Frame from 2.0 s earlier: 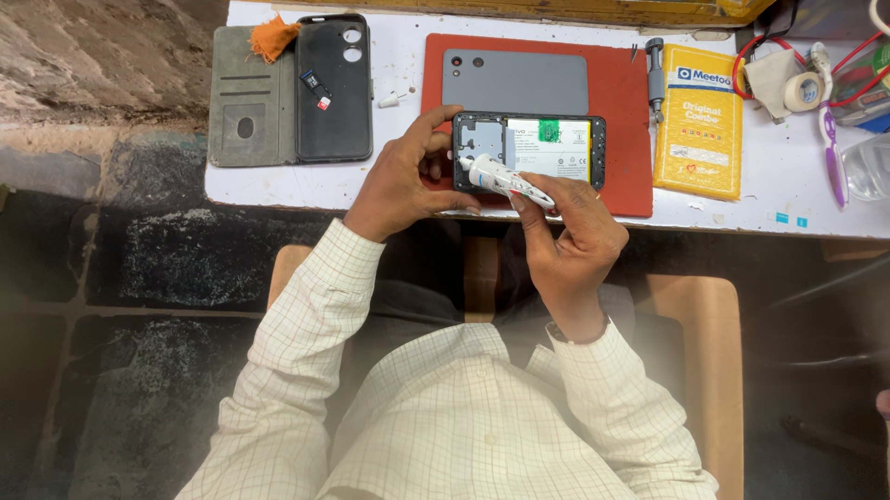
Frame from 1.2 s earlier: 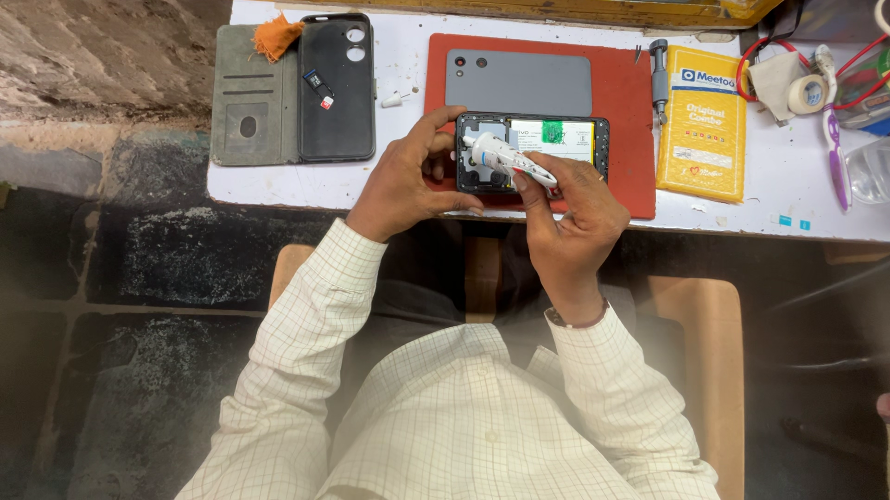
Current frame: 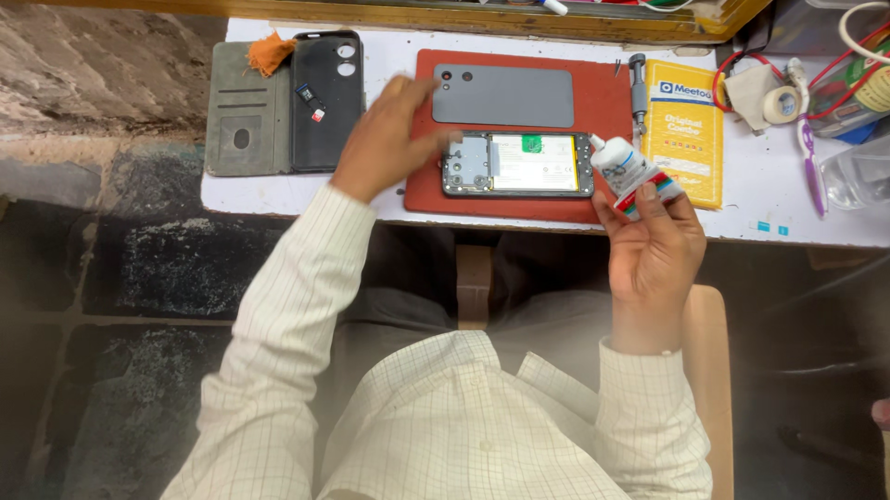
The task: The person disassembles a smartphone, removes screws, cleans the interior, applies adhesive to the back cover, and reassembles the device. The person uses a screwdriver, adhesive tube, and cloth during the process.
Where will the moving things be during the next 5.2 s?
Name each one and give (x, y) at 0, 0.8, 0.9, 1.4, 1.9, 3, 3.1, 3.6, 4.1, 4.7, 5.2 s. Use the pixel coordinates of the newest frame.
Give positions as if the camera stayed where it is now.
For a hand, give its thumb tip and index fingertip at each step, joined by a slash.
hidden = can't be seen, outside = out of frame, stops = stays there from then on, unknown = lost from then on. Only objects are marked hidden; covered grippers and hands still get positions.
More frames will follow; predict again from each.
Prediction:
opened black smartphone body: (517, 164) (513, 127) (515, 113) (529, 89) stops
gray phone back cover: (502, 96) (406, 8) (386, 20) (500, 187) (520, 178) stops
white adhesive tube: (630, 175) (559, 128) (560, 112) (651, 103) (600, 193) (500, 151) (504, 151) (523, 156) (537, 159) (554, 163) (574, 169)
left hand: (457, 146)/(439, 85) outside (329, 21)/(325, 8) (459, 165)/(460, 158) (476, 202)/(461, 175) (480, 205)/(462, 193) (482, 206)/(463, 193) stops
right hand: (651, 186)/(659, 167) (579, 142)/(574, 119) (584, 124)/(577, 105) (672, 130)/(674, 110) (608, 207)/(626, 186) (504, 160)/(516, 142) (508, 160)/(522, 143) (525, 163)/(540, 146) (539, 166)/(556, 151) (557, 172)/(577, 157) (578, 176)/(597, 162)

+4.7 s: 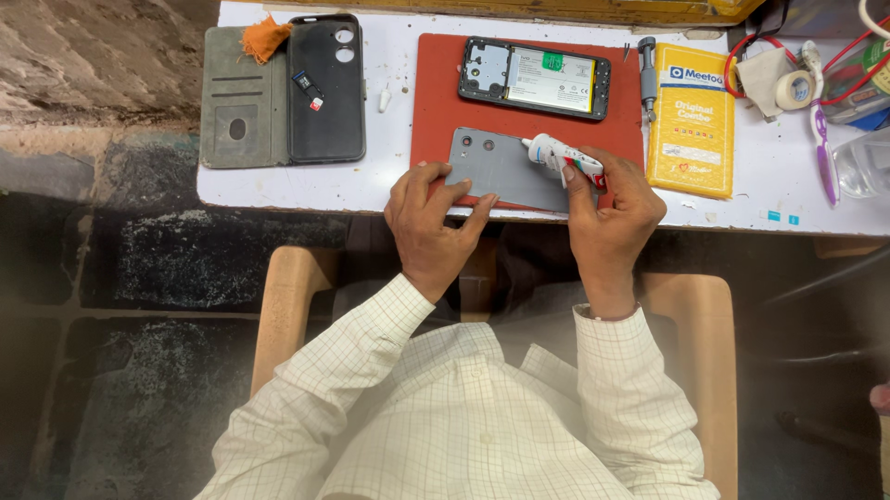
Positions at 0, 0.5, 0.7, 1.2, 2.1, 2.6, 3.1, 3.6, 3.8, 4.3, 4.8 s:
white adhesive tube: (563, 157) (584, 163) (592, 166) (608, 170) (644, 179) (652, 186) (688, 206) (657, 175) (654, 178) stops
left hand: (493, 203)/(468, 190) (493, 202)/(468, 190) (493, 202)/(468, 190) (493, 201)/(468, 189) (497, 201)/(470, 189) (497, 203)/(469, 189) (536, 210)/(478, 176) (502, 205)/(476, 177) (482, 201)/(477, 183) stops
right hand: (567, 166)/(587, 150) (588, 171)/(608, 156) (595, 172)/(617, 159) (612, 179)/(630, 164) (647, 187)/(669, 173) (653, 195)/(677, 179) (688, 214)/(711, 200) (658, 186)/(682, 173) stops

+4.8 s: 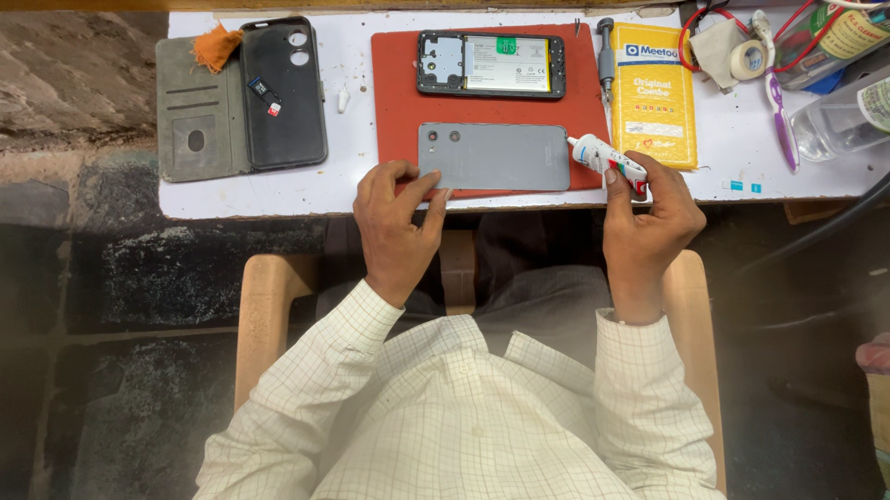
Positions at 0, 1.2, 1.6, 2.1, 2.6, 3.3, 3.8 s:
white adhesive tube: (609, 162) (613, 199) (613, 209) (607, 214) (588, 213) (561, 211) (540, 209)
left hand: (446, 195)/(436, 178) (447, 194)/(435, 178) (446, 193)/(434, 177) (447, 194)/(430, 172) (422, 202)/(412, 171) (413, 205)/(408, 172) (411, 207)/(406, 175)
right hand: (611, 167)/(633, 153) (616, 206)/(634, 191) (618, 218)/(634, 202) (610, 221)/(625, 205) (594, 223)/(606, 205) (565, 220)/(577, 203) (544, 217)/(555, 201)

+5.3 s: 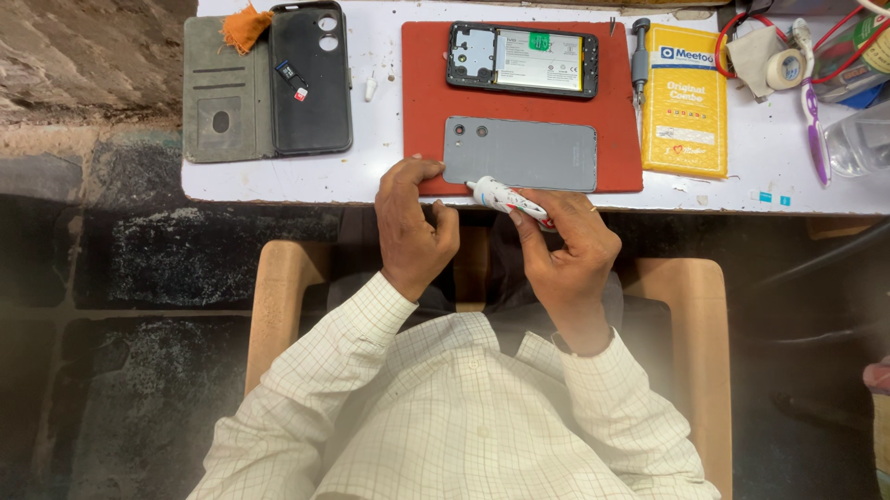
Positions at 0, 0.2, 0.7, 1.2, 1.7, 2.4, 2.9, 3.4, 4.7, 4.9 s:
white adhesive tube: (509, 200) (501, 198) (487, 192) (481, 177) (482, 160) (483, 135) (587, 128) (449, 219) (414, 240) (420, 242)
small white tube cap: (370, 89) (370, 89) (370, 89) (370, 89) (370, 89) (370, 89) (370, 89) (370, 89) (445, 140) (445, 146)
left hand: (432, 204)/(433, 168) (431, 206)/(432, 167) (432, 206)/(423, 166) (432, 207)/(421, 166) (429, 209)/(417, 167) (431, 210)/(422, 168) (433, 211)/(422, 169) (464, 223)/(456, 173) (413, 201)/(429, 166) (420, 203)/(437, 170)
right hand: (517, 209)/(525, 188) (510, 209)/(516, 187) (495, 203)/(502, 184) (489, 187)/(500, 169) (490, 168)/(499, 150) (489, 140)/(500, 123) (587, 139)/(602, 125) (478, 246)/(469, 225) (451, 148)/(448, 119) (452, 153)/(449, 127)

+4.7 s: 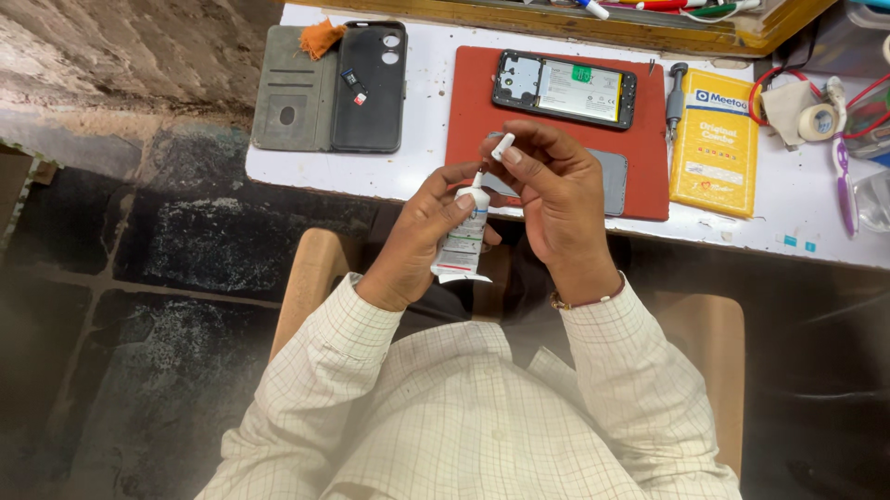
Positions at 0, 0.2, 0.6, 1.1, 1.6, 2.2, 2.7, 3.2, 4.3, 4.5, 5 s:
white adhesive tube: (463, 233) (473, 235) (475, 237) (473, 239) (475, 239) (473, 241) (470, 244) (467, 245) (464, 223) (499, 213) (776, 148)
small white tube cap: (502, 146) (501, 152) (506, 151) (508, 149) (506, 150) (509, 151) (508, 150) (508, 147) (499, 166) (551, 155) (671, 129)
left hand: (470, 196)/(483, 169) (476, 198)/(490, 173) (477, 200)/(492, 174) (477, 200)/(493, 172) (476, 200)/(491, 173) (474, 200)/(494, 174) (472, 200)/(492, 174) (474, 197)/(490, 169) (495, 200)/(480, 120) (512, 219)/(503, 130) (499, 216)/(495, 95)
right hand: (511, 151)/(512, 125) (510, 157)/(510, 134) (513, 156)/(515, 135) (516, 154)/(517, 136) (513, 156)/(513, 134) (517, 155)/(511, 137) (514, 154)/(506, 133) (513, 152)/(507, 131) (492, 163)/(510, 182) (500, 160)/(506, 191) (812, 84)/(833, 114)

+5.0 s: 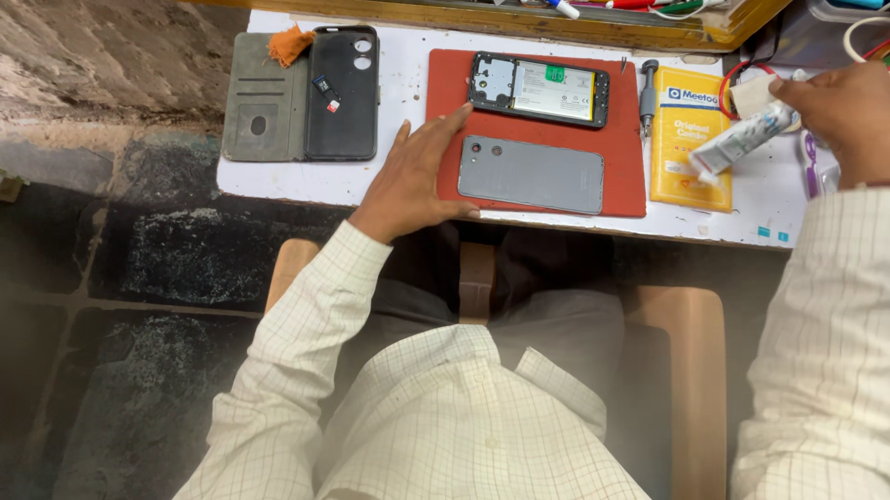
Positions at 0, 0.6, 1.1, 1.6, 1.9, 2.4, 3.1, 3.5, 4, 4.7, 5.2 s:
opened black smartphone body: (538, 90) (538, 90) (538, 90) (532, 93) (527, 153) (528, 157) (527, 158) (526, 160) (529, 159) (531, 167) (537, 175)
gray phone back cover: (530, 175) (550, 144) (570, 150) (676, 101) (584, 143) (526, 153) (526, 154) (525, 157) (528, 158) (530, 170) (536, 180)
white adhesive tube: (740, 140) (726, 121) stops
small white tube cap: (635, 128) (758, 96) stops
left hand: (476, 220)/(464, 100) (474, 187)/(448, 102) (465, 146)/(467, 83) (482, 132)/(481, 27) (470, 197)/(463, 84) (464, 192)/(456, 146) (467, 191)/(458, 154) (471, 173)/(456, 155) (485, 144)/(468, 119) (501, 166)/(486, 146) (505, 169)/(499, 150)
right hand: (771, 77)/(794, 104) (581, 214)/(613, 196) (646, 165)/(654, 157) (697, 186)/(738, 123) (635, 209)/(635, 151) (577, 198)/(566, 154) (576, 200)/(562, 157) (573, 189)/(562, 158) (572, 188)/(565, 126) (530, 164)/(556, 152) (595, 178)/(602, 155)

